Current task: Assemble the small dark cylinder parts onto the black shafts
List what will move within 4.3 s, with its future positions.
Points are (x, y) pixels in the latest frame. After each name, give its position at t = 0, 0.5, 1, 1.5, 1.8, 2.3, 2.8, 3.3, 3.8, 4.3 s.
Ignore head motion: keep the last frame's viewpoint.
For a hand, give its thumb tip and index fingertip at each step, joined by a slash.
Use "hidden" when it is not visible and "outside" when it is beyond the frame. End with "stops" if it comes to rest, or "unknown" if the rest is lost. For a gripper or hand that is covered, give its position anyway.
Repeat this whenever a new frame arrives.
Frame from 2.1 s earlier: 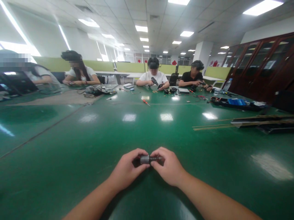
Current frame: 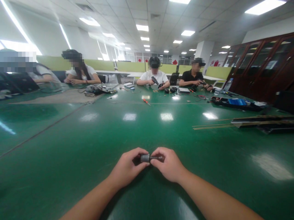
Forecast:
gray cylinder with black shaft: (148, 158) (147, 157) (147, 157) (147, 156) (147, 155) (146, 155) (146, 154) (146, 153) stops
left hand: (148, 162)/(148, 156) (147, 161)/(147, 155) (147, 161)/(147, 155) (146, 160)/(147, 154) (146, 159)/(147, 154) (146, 159)/(146, 153) (145, 159)/(145, 152) (145, 158)/(145, 151) stops
right hand: (152, 161)/(151, 160) (152, 160)/(152, 159) (152, 159)/(151, 158) (153, 158)/(152, 158) (153, 158)/(152, 158) (154, 158)/(153, 157) (154, 156)/(153, 156) (155, 155)/(154, 155) stops

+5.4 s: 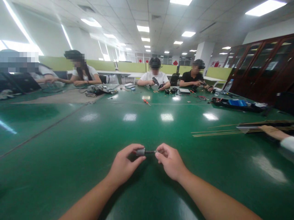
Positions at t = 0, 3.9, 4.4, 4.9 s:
right hand: (157, 154)/(157, 155) (150, 169)/(146, 169) (150, 170)/(146, 169) (150, 167)/(148, 163)

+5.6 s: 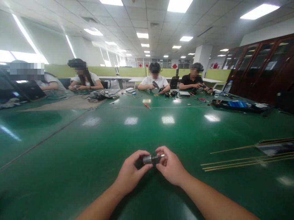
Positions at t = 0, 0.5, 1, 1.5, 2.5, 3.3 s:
right hand: (159, 168)/(156, 154) (157, 166)/(154, 155) (155, 163)/(153, 161) stops

